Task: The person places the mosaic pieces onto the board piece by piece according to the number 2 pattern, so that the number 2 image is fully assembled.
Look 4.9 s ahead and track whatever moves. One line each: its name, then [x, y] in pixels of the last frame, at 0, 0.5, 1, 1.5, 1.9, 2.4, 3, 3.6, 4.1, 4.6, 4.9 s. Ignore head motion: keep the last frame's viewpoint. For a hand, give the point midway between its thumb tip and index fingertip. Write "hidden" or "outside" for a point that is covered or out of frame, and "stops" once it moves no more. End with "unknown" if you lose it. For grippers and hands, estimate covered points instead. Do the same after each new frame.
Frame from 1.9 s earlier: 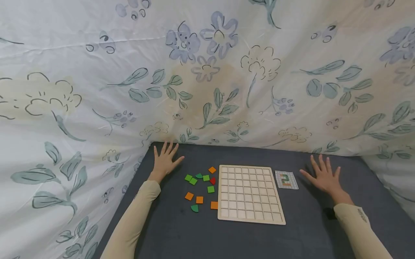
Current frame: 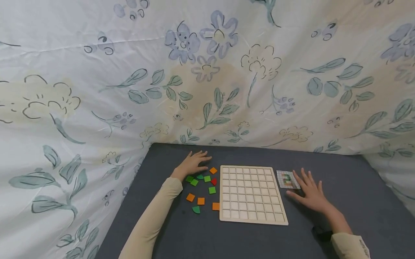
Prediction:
orange square tile: [213, 170] [213, 170] [213, 170] [213, 170] [214, 170] [213, 169] [216, 169] [220, 169] [223, 170] [228, 171] [230, 172]
left hand: [211, 164] [215, 168] [215, 170] [215, 171] [215, 172] [214, 170] [216, 170] [220, 170] [224, 171] [228, 172] [231, 173]

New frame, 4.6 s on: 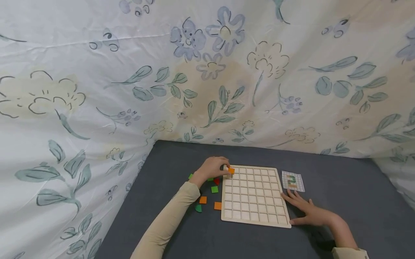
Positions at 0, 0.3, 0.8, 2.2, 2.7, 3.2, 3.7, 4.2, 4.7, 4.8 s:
orange square tile: [231, 170] [234, 171] [237, 172] [243, 176] stops
left hand: [232, 172] [234, 173] [238, 173] [244, 178] stops

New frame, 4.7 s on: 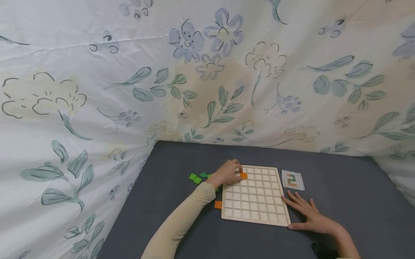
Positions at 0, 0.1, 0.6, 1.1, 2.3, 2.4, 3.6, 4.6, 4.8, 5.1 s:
light green square tile: [193, 176] [193, 176] [193, 176] [193, 176] [193, 176] [193, 176] [193, 176] [193, 174] [195, 173] [203, 171]
left hand: [245, 178] [245, 178] [237, 174] [228, 172] [211, 174] [208, 175] [192, 177] [193, 175] [195, 174] [203, 173]

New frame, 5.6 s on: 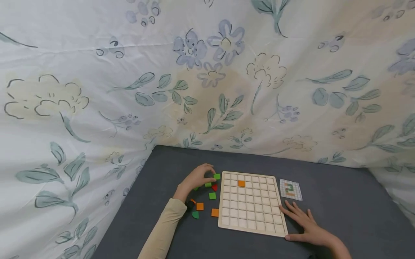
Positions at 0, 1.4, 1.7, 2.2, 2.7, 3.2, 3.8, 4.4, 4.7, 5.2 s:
light green square tile: [217, 176] [241, 178] [245, 184] [247, 184] stops
left hand: [217, 178] [242, 180] [246, 186] [248, 185] [250, 186] [250, 185] [248, 184] [240, 181] [235, 180] [228, 179]

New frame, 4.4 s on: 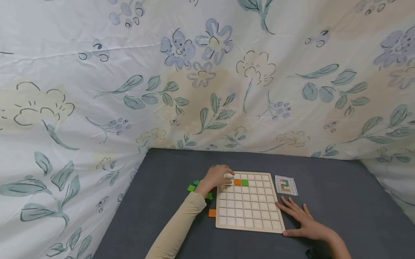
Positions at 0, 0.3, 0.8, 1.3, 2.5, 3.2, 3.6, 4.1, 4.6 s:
left hand: [235, 180] [231, 180] [223, 179] [213, 180] [198, 180] [198, 183] stops

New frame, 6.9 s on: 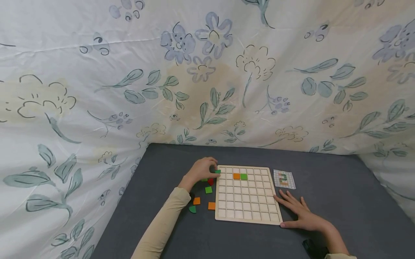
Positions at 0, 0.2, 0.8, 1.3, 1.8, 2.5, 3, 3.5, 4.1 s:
dark green quarter-circle tile: [218, 171] [220, 171] [230, 173] [236, 174] [242, 174] [245, 176] [246, 176] [245, 176] [249, 178]
left hand: [219, 175] [222, 175] [231, 177] [238, 177] [244, 178] [248, 180] [249, 180] stops

